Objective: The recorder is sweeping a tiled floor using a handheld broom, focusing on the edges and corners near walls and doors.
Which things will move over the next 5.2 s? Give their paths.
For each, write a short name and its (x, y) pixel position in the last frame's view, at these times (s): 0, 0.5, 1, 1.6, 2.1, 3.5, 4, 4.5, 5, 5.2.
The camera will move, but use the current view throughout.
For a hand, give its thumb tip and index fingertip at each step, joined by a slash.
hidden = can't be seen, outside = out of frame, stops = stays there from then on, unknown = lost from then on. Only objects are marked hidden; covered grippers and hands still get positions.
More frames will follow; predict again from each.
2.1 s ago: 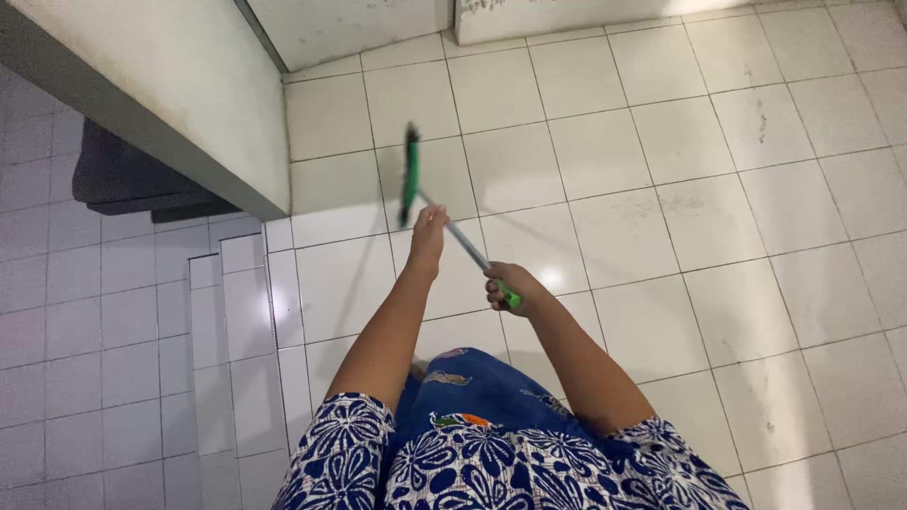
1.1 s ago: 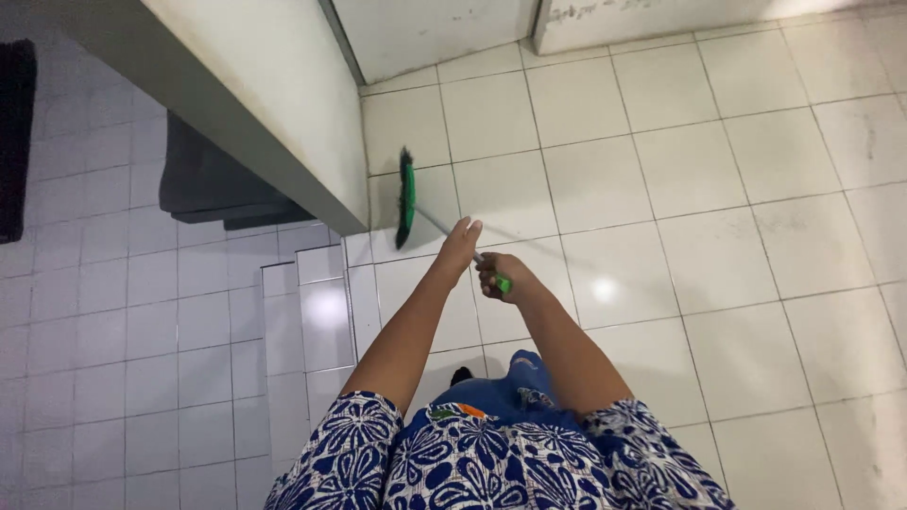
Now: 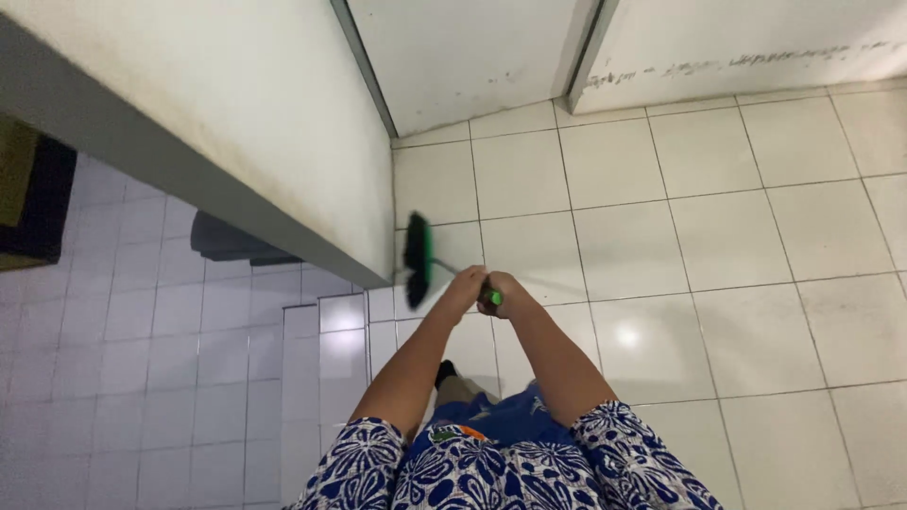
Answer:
green broom with black bristles: (445, 266) (444, 178) (444, 178) (407, 168) (530, 139) (476, 92) (530, 58) (588, 104) (585, 67) (640, 104)
left hand: (483, 271)/(487, 270) (477, 222)/(463, 177) (455, 193)/(450, 187) (445, 162)/(443, 160) (509, 153)/(505, 150) (498, 95)/(494, 94) (529, 68)/(524, 66) (567, 95)/(563, 98) (620, 85)/(619, 78) (639, 110)/(637, 107)
right hand: (481, 276)/(478, 279) (465, 199)/(453, 204) (433, 216)/(432, 211) (450, 177)/(440, 181) (493, 160)/(499, 158) (479, 116)/(483, 118) (506, 89)/(514, 96) (547, 114)/(551, 115) (584, 97)/(587, 103) (608, 126)/(613, 125)

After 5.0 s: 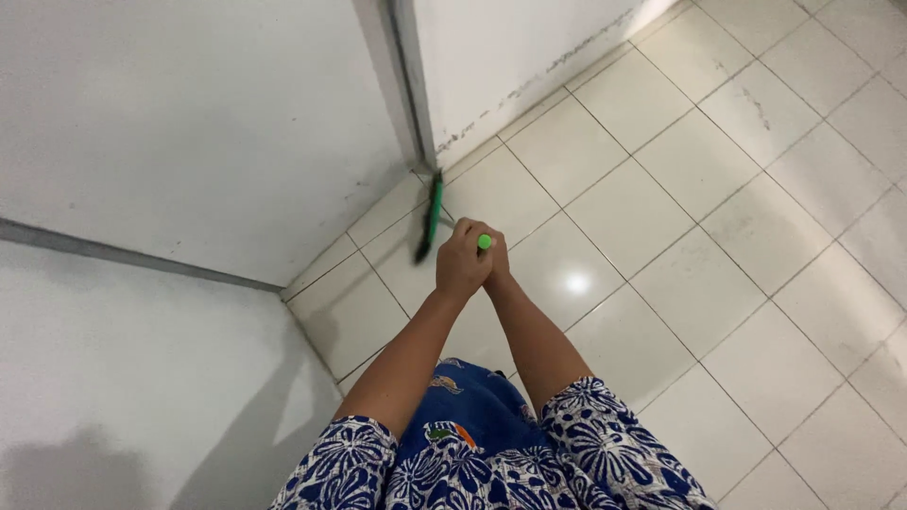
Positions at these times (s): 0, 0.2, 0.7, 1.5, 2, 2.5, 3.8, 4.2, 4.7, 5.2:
green broom with black bristles: (446, 221) (517, 226) (526, 183) (496, 110) (548, 141) (540, 97) (671, 81) (605, 23) (697, 84) (670, 70)
left hand: (493, 240)/(488, 232) (523, 248)/(519, 243) (565, 226)/(560, 218) (524, 144)/(524, 135) (525, 141)/(523, 137) (565, 121)/(563, 114) (648, 66)/(643, 63) (634, 42)/(635, 30) (672, 52)/(668, 48) (693, 75)/(691, 70)
right hand: (460, 237)/(466, 238) (498, 250)/(500, 242) (527, 211)/(526, 206) (498, 137)/(500, 138) (507, 151)/(514, 148) (535, 127)/(539, 125) (619, 85)/(622, 87) (592, 60)/(593, 57) (637, 83)/(645, 84) (644, 109)/(648, 113)

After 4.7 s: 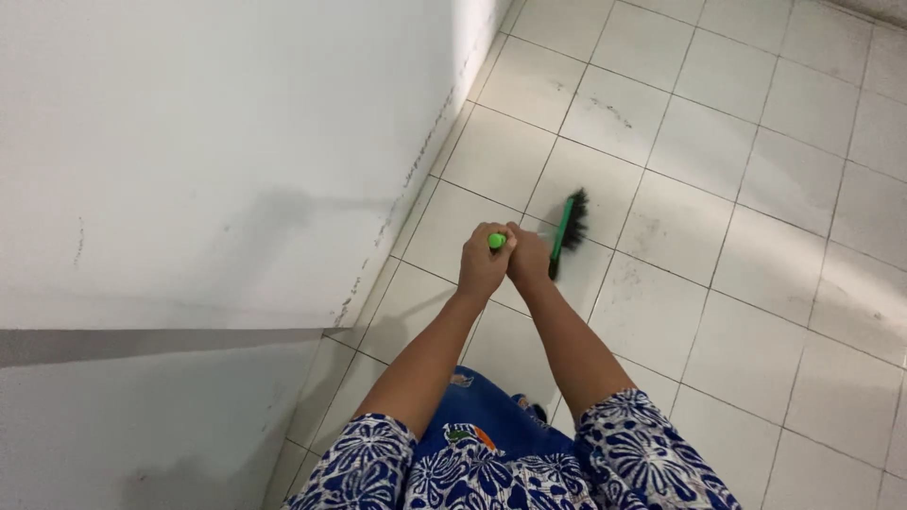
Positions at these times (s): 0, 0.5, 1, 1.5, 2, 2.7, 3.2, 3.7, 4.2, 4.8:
green broom with black bristles: (554, 241) (521, 225) (590, 188) (567, 201) (466, 147) (538, 106) (572, 129) (540, 61) (567, 86) (551, 76)
left hand: (514, 239)/(508, 234) (547, 251)/(543, 246) (619, 217)/(599, 209) (574, 213)/(564, 215) (513, 156)/(504, 163) (528, 129)/(521, 136) (560, 130)/(555, 137) (572, 64)/(565, 72) (545, 68)/(539, 76) (552, 71)/(545, 79)
right hand: (496, 240)/(504, 236) (516, 252)/(522, 250) (561, 226)/(562, 214) (541, 231)/(541, 221) (475, 178)/(477, 175) (503, 144)/(510, 139) (535, 158)/(538, 149) (529, 105)/(533, 98) (527, 106)/(530, 101) (525, 115)/(531, 106)

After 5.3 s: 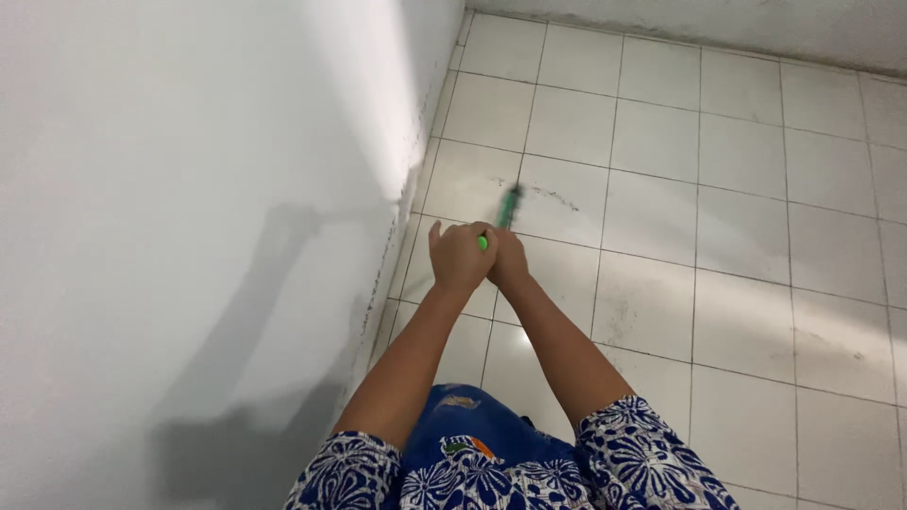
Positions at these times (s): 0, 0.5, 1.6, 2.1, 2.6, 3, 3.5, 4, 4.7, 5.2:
green broom with black bristles: (506, 221) (467, 231) (525, 230) (448, 183) (542, 146) (457, 125) (525, 108) (509, 114) (526, 125) (551, 109)
left hand: (488, 232)/(485, 234) (470, 240)/(467, 244) (486, 223)/(481, 229) (473, 185)/(466, 190) (494, 139)/(492, 148) (483, 129)/(474, 137) (484, 93)/(478, 107) (501, 109)/(495, 115) (537, 120)/(527, 128) (524, 99)/(519, 104)
right hand: (474, 252)/(479, 239) (454, 264)/(458, 251) (476, 236)/(482, 232) (449, 220)/(449, 200) (487, 165)/(492, 160) (455, 162)/(460, 157) (479, 127)/(484, 124) (479, 152)/(486, 142) (509, 174)/(516, 153) (508, 133)/(511, 124)

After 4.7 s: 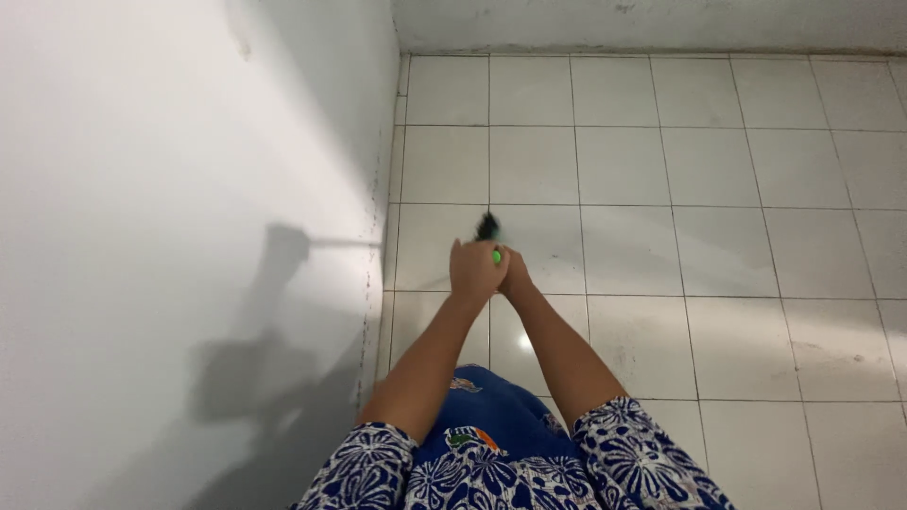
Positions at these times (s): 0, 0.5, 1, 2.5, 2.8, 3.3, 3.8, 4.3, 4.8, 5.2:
green broom with black bristles: (492, 235) (517, 227) (479, 227) (422, 100) (463, 105) (416, 46) (485, 73) (416, 49) (511, 18) outside
left hand: (505, 248)/(494, 252) (486, 235)/(482, 236) (448, 230)/(447, 236) (451, 101)/(443, 108) (456, 102)/(454, 115) (429, 51)/(422, 61) (442, 62)/(443, 72) (442, 47)/(432, 55) (486, 13)/(482, 27) outside
right hand: (483, 277)/(486, 252) (474, 248)/(476, 236) (445, 250)/(447, 242) (428, 145)/(431, 132) (448, 146)/(447, 140) (412, 98)/(417, 85) (445, 101)/(448, 98) (420, 94)/(424, 86) (477, 55)/(478, 45) (446, 27)/(448, 22)

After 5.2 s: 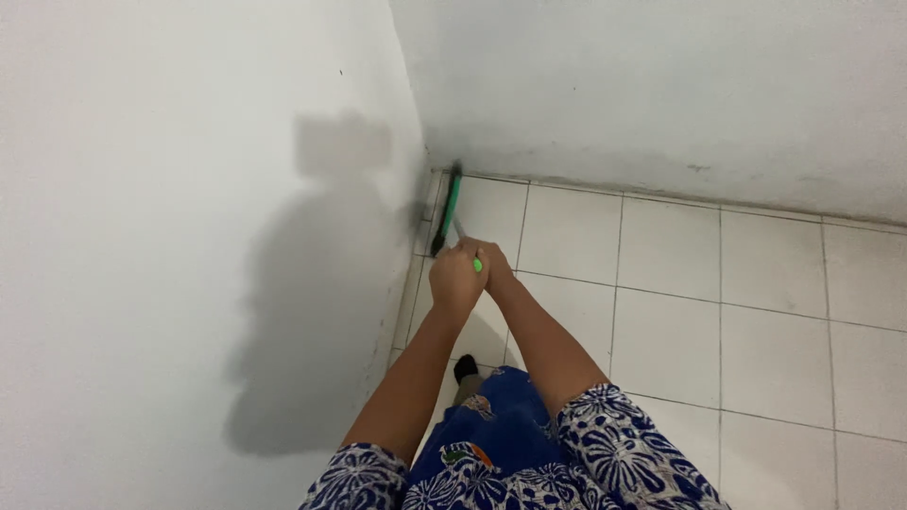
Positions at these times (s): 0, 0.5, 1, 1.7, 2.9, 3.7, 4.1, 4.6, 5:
green broom with black bristles: (458, 228) (530, 211) (445, 184) (513, 185) (639, 280) (561, 347) (524, 312) (596, 382) (522, 292)
left hand: (481, 251)/(472, 255) (487, 208)/(481, 206) (468, 191)/(460, 203) (535, 197)/(525, 200) (607, 282)/(600, 280) (533, 356)/(529, 351) (515, 344)/(507, 344) (552, 375)/(547, 367) (540, 335)/(526, 332)
right hand: (456, 261)/(460, 250) (479, 232)/(480, 217) (447, 231)/(449, 214) (505, 227)/(511, 212) (582, 290)/(587, 285) (514, 351)/(522, 342) (489, 338)/(497, 327) (537, 363)/(540, 354) (510, 322)/(516, 314)

